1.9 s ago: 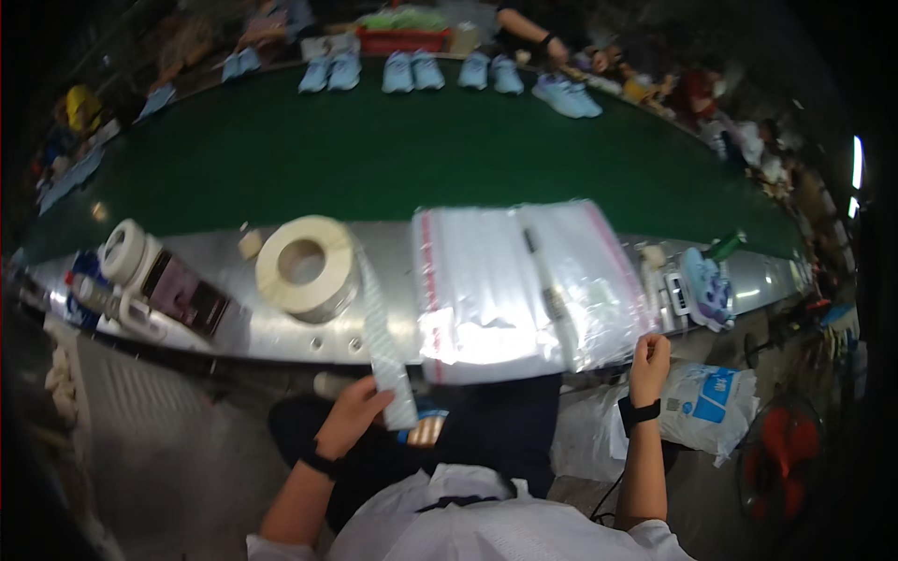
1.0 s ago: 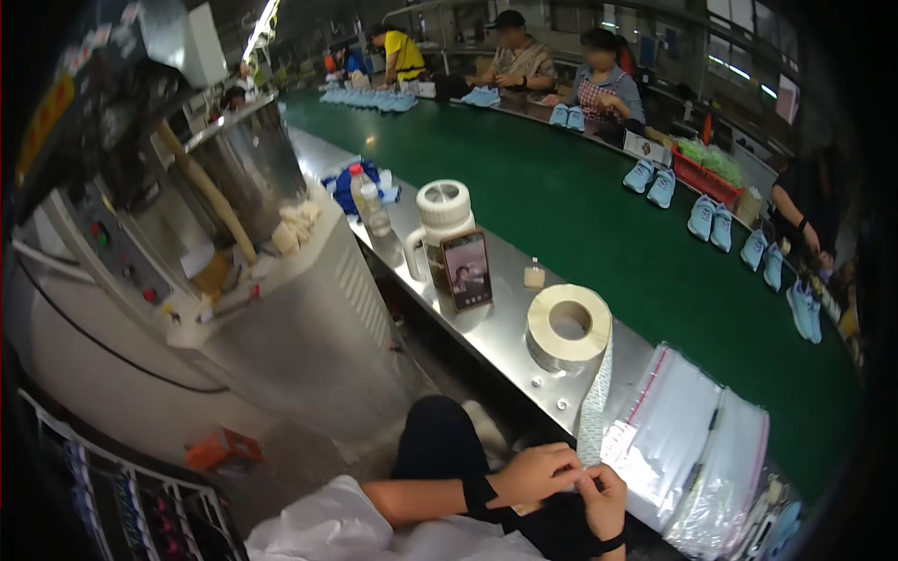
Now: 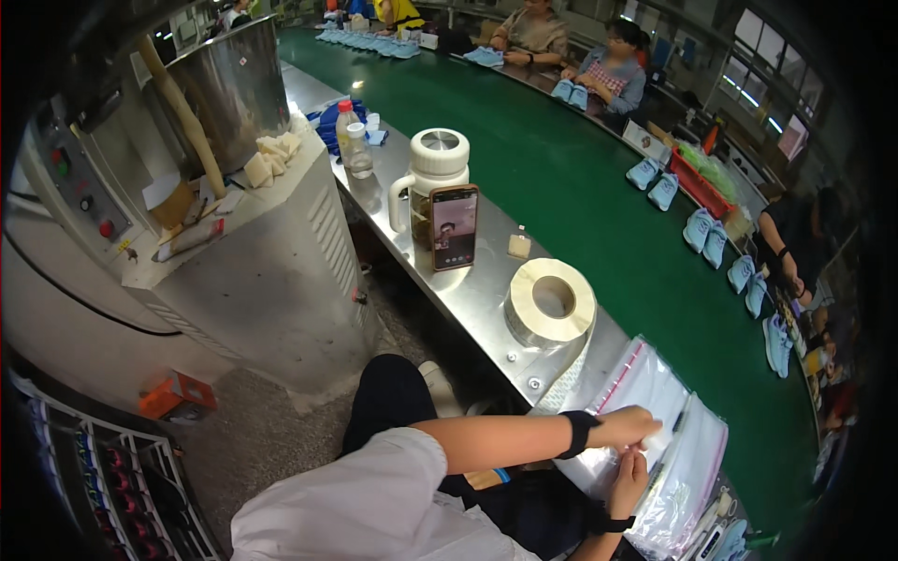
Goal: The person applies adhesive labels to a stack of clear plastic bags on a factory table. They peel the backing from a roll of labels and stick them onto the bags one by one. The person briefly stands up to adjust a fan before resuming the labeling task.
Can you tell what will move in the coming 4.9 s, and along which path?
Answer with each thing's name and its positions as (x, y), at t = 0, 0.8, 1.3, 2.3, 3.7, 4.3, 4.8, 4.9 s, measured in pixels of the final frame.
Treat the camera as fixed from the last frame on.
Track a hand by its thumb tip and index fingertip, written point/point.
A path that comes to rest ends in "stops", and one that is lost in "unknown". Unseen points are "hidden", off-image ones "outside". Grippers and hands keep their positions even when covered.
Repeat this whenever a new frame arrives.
clear plastic bag with red seal: (634, 410) (640, 423) (677, 486) stops
white adhesive label: hidden hidden hidden (559, 432) (577, 434) (571, 435) hidden hidden
left hand: (653, 424)/(639, 439) (537, 413)/(544, 420) (504, 436)/(505, 434) (553, 436)/(558, 423) (550, 454)/(568, 439) (562, 450)/(571, 439) (637, 433)/(629, 436) (637, 435)/(630, 441)
right hand: (632, 458)/(623, 461) (597, 469)/(599, 466) (679, 555)/(677, 556) (552, 445)/(550, 445) (580, 445)/(592, 448) (610, 451)/(612, 457) (652, 463)/(650, 462) (638, 458)/(639, 454)

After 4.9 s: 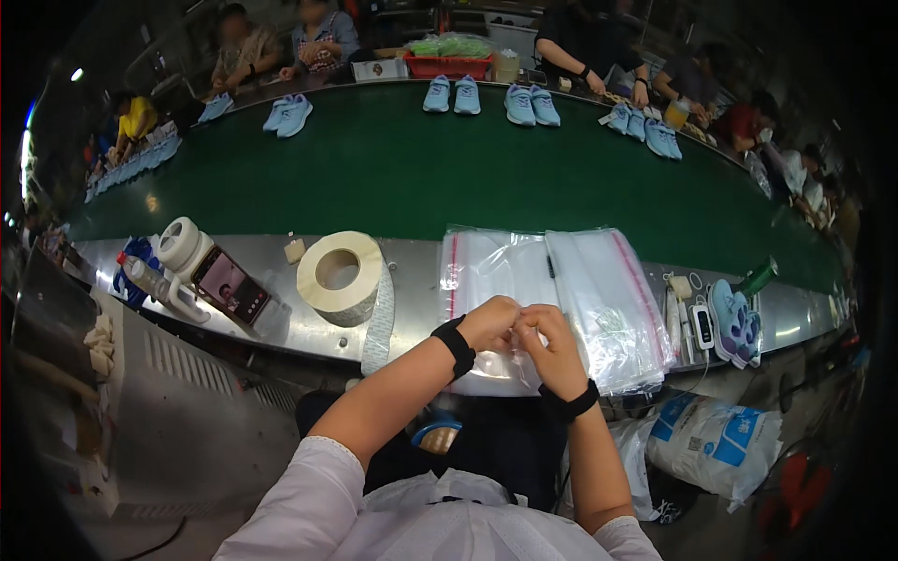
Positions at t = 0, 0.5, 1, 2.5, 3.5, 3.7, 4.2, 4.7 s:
clear plastic bag with red seal: (498, 297) (509, 300) (611, 307) stops
left hand: (517, 310)/(520, 319) (381, 371)/(399, 368) (341, 384)/(333, 355) (359, 363)/(346, 343) (354, 368)/(342, 349) (348, 372)/(330, 348) (363, 389)/(345, 356) (328, 360)/(310, 333)
right hand: (524, 333)/(523, 328) (536, 341)/(535, 340) (654, 387)/(650, 390) (586, 485)/(581, 490) (545, 497)/(546, 498) (553, 490)/(554, 492) (545, 452)/(548, 454) (553, 453)/(553, 454)

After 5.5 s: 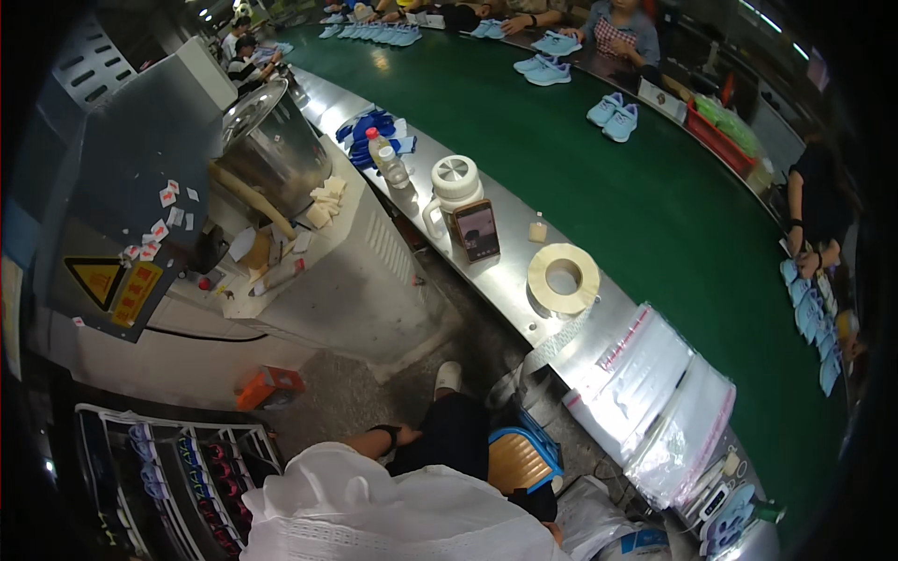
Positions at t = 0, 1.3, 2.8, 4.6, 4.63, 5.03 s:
left hand: (425, 432)/(413, 431) (407, 496)/(404, 494) (503, 525)/(496, 521) (385, 541)/(392, 539) (387, 539)/(395, 536) (413, 533)/(415, 531)
right hand: (536, 520)/(536, 519) outside unknown

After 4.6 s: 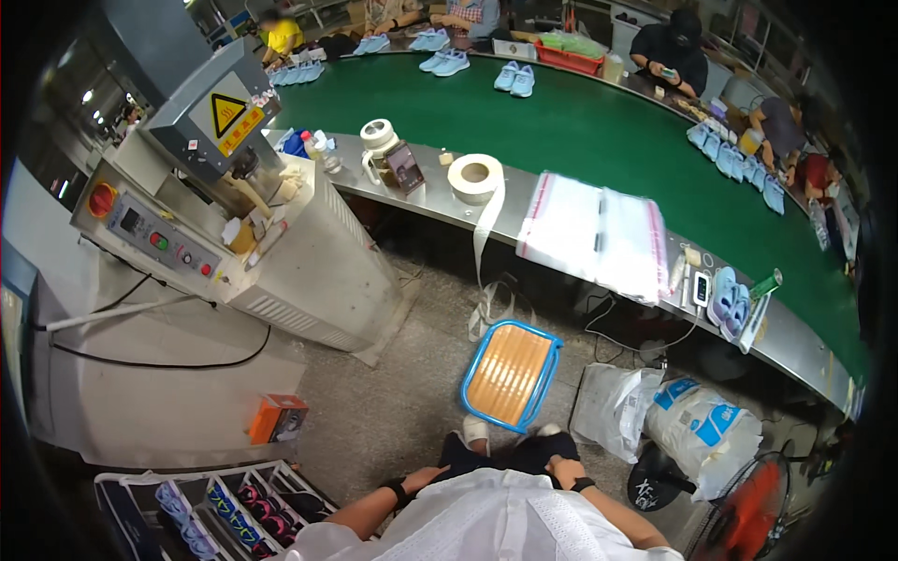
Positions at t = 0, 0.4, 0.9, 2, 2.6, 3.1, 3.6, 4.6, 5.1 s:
left hand: (444, 474)/(450, 471) (463, 449)/(464, 451) (508, 405)/(503, 409) (489, 311)/(486, 307) (455, 318)/(453, 322) (488, 261)/(484, 260) (500, 254)/(505, 254) (486, 203)/(491, 208) (500, 256)/(503, 243)
right hand: (546, 469)/(552, 469) (577, 427)/(574, 429) (587, 397)/(589, 400) (559, 333)/(564, 339) (562, 364)/(563, 364) (541, 288)/(539, 287) (602, 206)/(568, 203) (522, 259)/(528, 263) (506, 261)/(508, 260)

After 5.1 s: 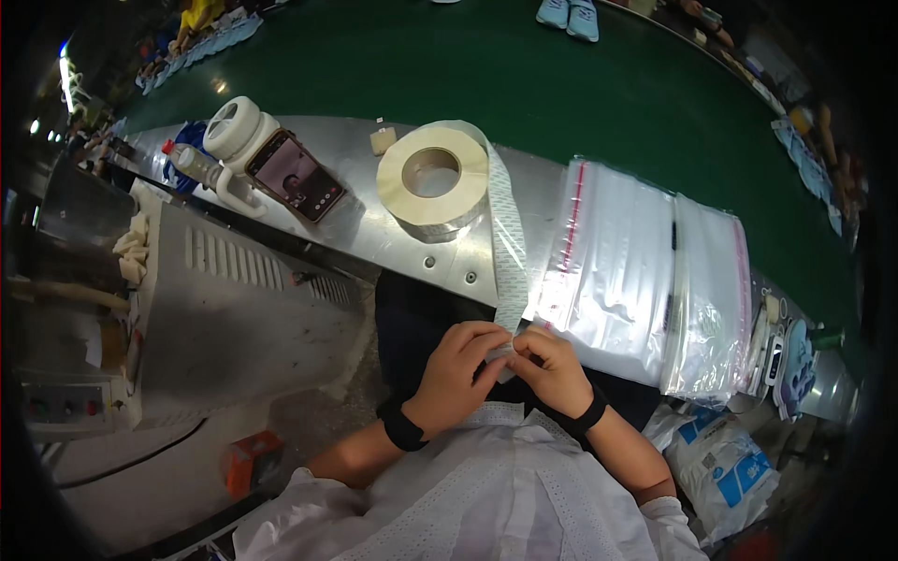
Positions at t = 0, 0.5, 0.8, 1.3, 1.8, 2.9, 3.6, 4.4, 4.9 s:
clear plastic bag with red seal: (612, 268) (612, 268) (612, 268) (612, 268) (612, 268) (617, 254) (611, 261) (709, 304) (709, 304)
white adhesive label: hidden (520, 347) (523, 345) (525, 351) (529, 319) hidden hidden hidden hidden
left hand: (498, 358)/(505, 337) (518, 349)/(520, 336) (519, 344)/(522, 341) (522, 344)/(525, 345) (519, 312)/(529, 304) (636, 287)/(634, 297) (441, 313)/(441, 302) (518, 308)/(531, 315) (465, 299)/(467, 287)
right hand: (509, 360)/(513, 355) (520, 346)/(525, 350) (526, 351)/(531, 355) (531, 357)/(536, 362) (546, 377)/(550, 371) (640, 314)/(638, 299) (623, 312)/(616, 318) (534, 351)/(534, 352) (538, 394)/(552, 401)

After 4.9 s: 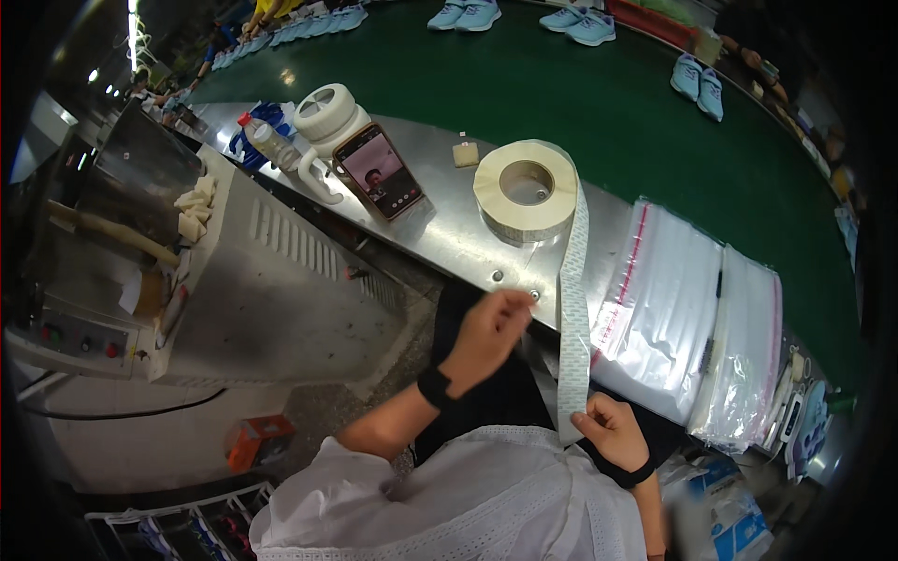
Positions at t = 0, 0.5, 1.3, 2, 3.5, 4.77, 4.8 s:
clear plastic bag with red seal: (659, 309) (659, 309) (659, 309) (659, 309) (742, 351) stops
white adhesive label: hidden (564, 378) (561, 345) (613, 344) hidden hidden hidden
left hand: (526, 315)/(528, 304) (560, 386)/(559, 377) (549, 337)/(549, 337) (601, 380)/(614, 352) (508, 305)/(509, 286) (588, 371)/(587, 357) (585, 369)/(584, 354)
right hand: (575, 418)/(587, 426) (564, 388)/(563, 388) (572, 399)/(575, 395) (660, 355)/(661, 356) (748, 432)/(746, 435) (593, 366)/(590, 366) (591, 364)/(588, 364)

